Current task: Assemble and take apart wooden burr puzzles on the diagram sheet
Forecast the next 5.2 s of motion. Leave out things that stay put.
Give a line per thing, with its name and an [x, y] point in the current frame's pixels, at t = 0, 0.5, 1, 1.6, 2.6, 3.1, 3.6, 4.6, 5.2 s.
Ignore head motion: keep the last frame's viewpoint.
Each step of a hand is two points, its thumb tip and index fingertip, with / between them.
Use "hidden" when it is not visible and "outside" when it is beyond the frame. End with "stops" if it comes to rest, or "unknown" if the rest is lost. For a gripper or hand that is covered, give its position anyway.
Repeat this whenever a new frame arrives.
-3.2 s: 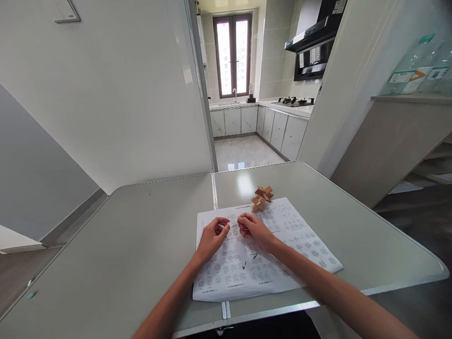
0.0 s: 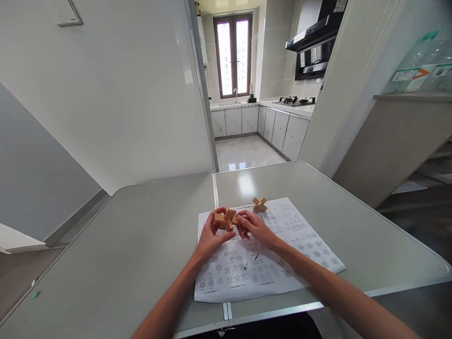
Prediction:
left hand: [235, 233]/[225, 210] [240, 238]/[228, 212] [240, 239]/[228, 213] [240, 240]/[229, 214] [241, 239]/[228, 209] [240, 237]/[228, 212] [240, 237]/[228, 212] [229, 223]/[232, 214] [224, 218]/[224, 229]
right hand: [238, 216]/[236, 222] [238, 216]/[238, 221] [237, 218]/[238, 222] [237, 217]/[238, 222] [240, 215]/[239, 218] [238, 216]/[237, 219] [238, 217]/[238, 221] [231, 229]/[237, 238] [236, 220]/[236, 229]

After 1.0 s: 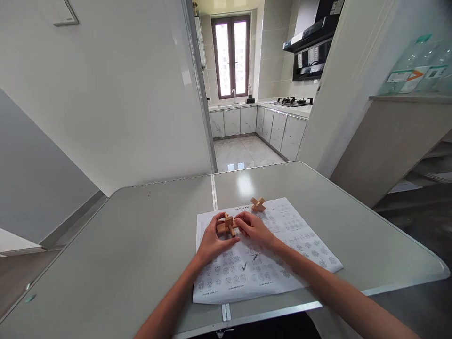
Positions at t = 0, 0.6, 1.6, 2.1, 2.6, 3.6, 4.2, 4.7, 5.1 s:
wooden cross burr puzzle: [228, 225] [228, 226] [228, 224] [228, 225] [228, 225] [228, 222] [232, 216] stops
left hand: [239, 240]/[227, 214] [239, 240]/[228, 215] [240, 239]/[227, 210] [239, 238]/[227, 212] [239, 238]/[227, 213] [228, 224]/[231, 215] [223, 219]/[223, 230] [224, 219]/[223, 232] [225, 221]/[225, 233]
right hand: [236, 219]/[236, 223] [236, 218]/[237, 222] [239, 216]/[237, 219] [237, 217]/[235, 220] [237, 218]/[236, 222] [230, 230]/[235, 239] [235, 221]/[235, 230] [235, 219]/[238, 230] [235, 225]/[235, 232]

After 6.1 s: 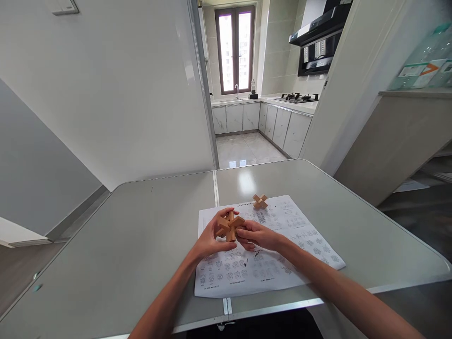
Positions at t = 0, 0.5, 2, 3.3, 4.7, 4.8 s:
left hand: [238, 247]/[234, 210] [241, 241]/[231, 209] [237, 237]/[226, 208] [237, 233]/[229, 211] [227, 223]/[229, 220] [227, 222]/[229, 221]
right hand: [238, 232]/[236, 235] [240, 221]/[238, 227] [250, 208]/[255, 215] [238, 219]/[236, 224] [245, 216]/[244, 219] [246, 215]/[244, 218]

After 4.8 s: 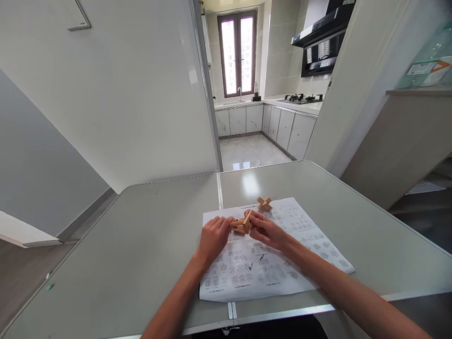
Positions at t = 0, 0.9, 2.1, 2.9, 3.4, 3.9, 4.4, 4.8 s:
wooden cross burr puzzle: [242, 226] [235, 226] [234, 227] [231, 232] [220, 219] [217, 220] [207, 221] [207, 221]
left hand: [231, 224]/[234, 223] [222, 220]/[226, 218] [230, 228]/[219, 239] [237, 241]/[238, 227] [222, 224]/[222, 215] [221, 221]/[222, 216] [230, 236]/[236, 242] [231, 236]/[236, 242]
right hand: [250, 217]/[248, 220] [256, 223]/[254, 226] [243, 220]/[239, 218] [240, 224]/[235, 226] stops

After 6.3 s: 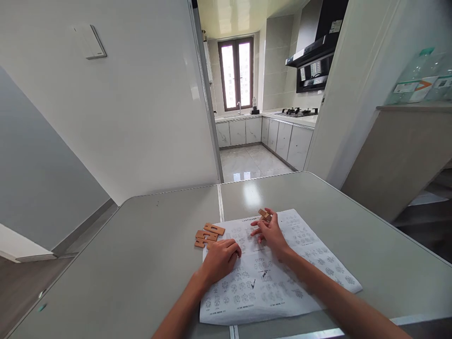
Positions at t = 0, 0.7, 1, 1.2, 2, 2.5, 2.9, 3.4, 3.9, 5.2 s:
wooden cross burr puzzle: [266, 216] [254, 218] [244, 225] [239, 231] [239, 232] [238, 232] [236, 239] [234, 238] stops
left hand: [233, 252]/[239, 258] [233, 252]/[239, 258] [234, 252]/[239, 258] [235, 251]/[240, 257] [227, 243]/[232, 248] [238, 238]/[230, 225] [242, 248]/[240, 229] [243, 247]/[236, 229] [246, 253]/[239, 229] [242, 242]/[238, 233]
right hand: [256, 221]/[265, 210] [252, 225]/[255, 221] [244, 234]/[247, 232] [240, 242]/[244, 239] [240, 243]/[245, 239] [243, 242]/[246, 239] [245, 245]/[247, 245] [243, 234]/[239, 235] [243, 241]/[240, 244] [238, 251]/[238, 224]

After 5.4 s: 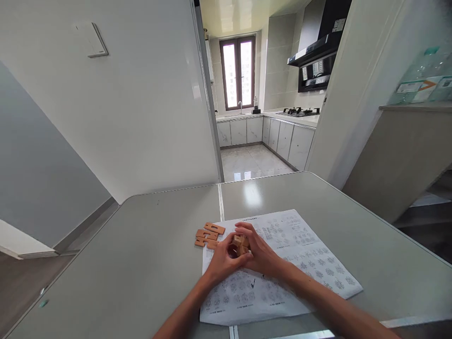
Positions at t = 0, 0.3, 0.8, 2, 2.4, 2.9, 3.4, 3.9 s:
wooden cross burr puzzle: [239, 245] [240, 245] [236, 236] [239, 238] [241, 245] [242, 247] [241, 248] [217, 230]
left hand: [251, 254]/[246, 239] [251, 253]/[246, 238] [237, 237]/[230, 223] [244, 249]/[237, 229] [245, 258]/[242, 236] [249, 262]/[249, 235] [250, 262]/[246, 235] [223, 230]/[217, 218]
right hand: [239, 257]/[236, 232] [241, 252]/[236, 238] [240, 259]/[236, 236] [251, 220]/[252, 233] [246, 229]/[254, 242] [245, 232]/[244, 237] stops

